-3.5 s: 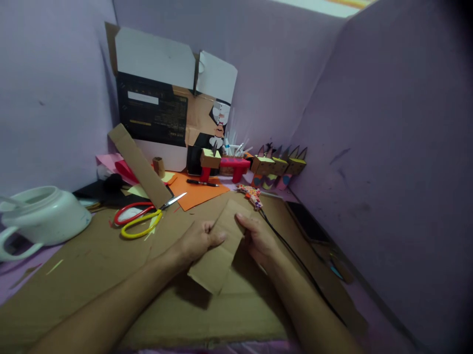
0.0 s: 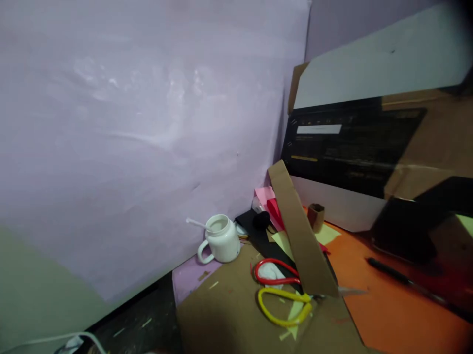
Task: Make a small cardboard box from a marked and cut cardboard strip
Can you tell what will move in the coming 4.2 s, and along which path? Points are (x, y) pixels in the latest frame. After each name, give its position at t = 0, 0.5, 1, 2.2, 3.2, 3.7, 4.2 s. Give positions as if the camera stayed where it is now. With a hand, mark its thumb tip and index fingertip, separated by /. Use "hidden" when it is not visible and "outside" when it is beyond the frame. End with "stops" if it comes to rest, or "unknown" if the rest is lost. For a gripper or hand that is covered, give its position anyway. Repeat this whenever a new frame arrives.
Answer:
red and yellow handled scissors: (302, 295) (302, 295) (302, 295) outside hidden hidden hidden

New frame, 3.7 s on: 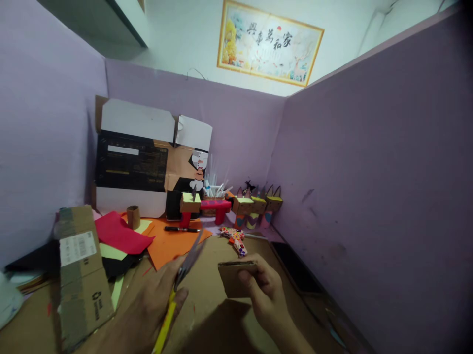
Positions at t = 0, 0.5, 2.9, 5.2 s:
folded brown cardboard piece: (236, 278) (237, 285) (238, 291) (196, 282)
red and yellow handled scissors: (176, 285) (178, 285) (155, 272) (144, 275)
left hand: (181, 284)/(190, 258) (172, 285)/(188, 263) (160, 273)/(157, 277) (187, 304)/(192, 312)
right hand: (241, 270)/(233, 273) (239, 271)/(236, 282) (243, 264)/(235, 260) (214, 303)/(209, 275)

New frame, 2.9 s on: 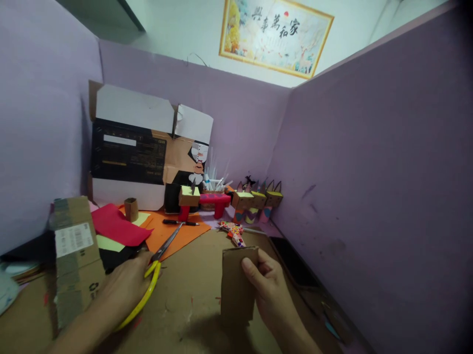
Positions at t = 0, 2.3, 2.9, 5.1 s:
folded brown cardboard piece: (238, 285) (195, 275) (219, 300) (233, 262)
red and yellow handled scissors: (153, 265) (142, 267) stops
left hand: (158, 265)/(155, 268) (186, 297)/(190, 304) unknown
right hand: (243, 259)/(235, 255) (213, 297)/(208, 269) (220, 287)/(215, 267) (228, 263)/(229, 249)

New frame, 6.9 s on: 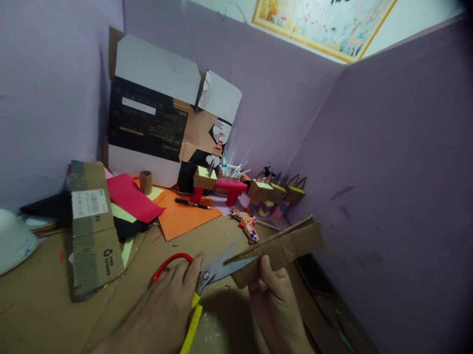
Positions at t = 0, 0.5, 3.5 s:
folded brown cardboard piece: (275, 252) (274, 253) (263, 259)
red and yellow handled scissors: (198, 284) (196, 287) (208, 291)
left hand: (180, 301)/(200, 258) (168, 292)/(198, 265) (175, 298)/(202, 275)
right hand: (262, 255)/(261, 258) (260, 254)/(256, 252) (248, 265)/(248, 242)

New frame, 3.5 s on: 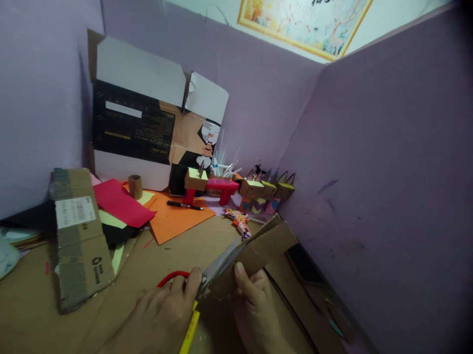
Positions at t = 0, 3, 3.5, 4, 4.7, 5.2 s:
folded brown cardboard piece: (253, 256) (232, 265) (231, 278) (231, 281) (232, 286) (231, 290)
red and yellow handled scissors: (200, 291) hidden hidden hidden (210, 290) (211, 290)
right hand: (237, 262)/(238, 240) (218, 282)/(215, 260) (247, 247)/(240, 240) (241, 255)/(242, 234) (240, 258)/(242, 237) (237, 257)/(239, 251)

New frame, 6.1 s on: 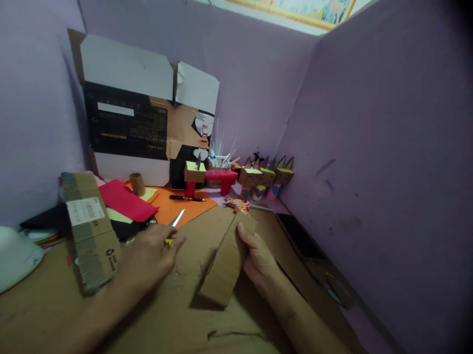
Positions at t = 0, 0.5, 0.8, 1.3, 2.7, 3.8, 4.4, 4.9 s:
folded brown cardboard piece: (228, 261) (230, 262) (229, 263) (227, 263) (238, 246) stops
red and yellow handled scissors: (169, 236) (155, 249) (155, 249) (155, 249) (189, 260) (200, 269) (202, 273) hidden
left hand: (182, 238)/(178, 240) (216, 279)/(200, 293) (215, 284)/(198, 301) (212, 281)/(193, 297) (186, 267)/(197, 239) (180, 277)/(201, 250) (177, 281)/(200, 254) unknown
right hand: (238, 225)/(233, 221) (240, 225)/(234, 220) (242, 228)/(237, 224) (227, 253)/(223, 230) (237, 247)/(245, 218) (234, 250)/(238, 221) stops

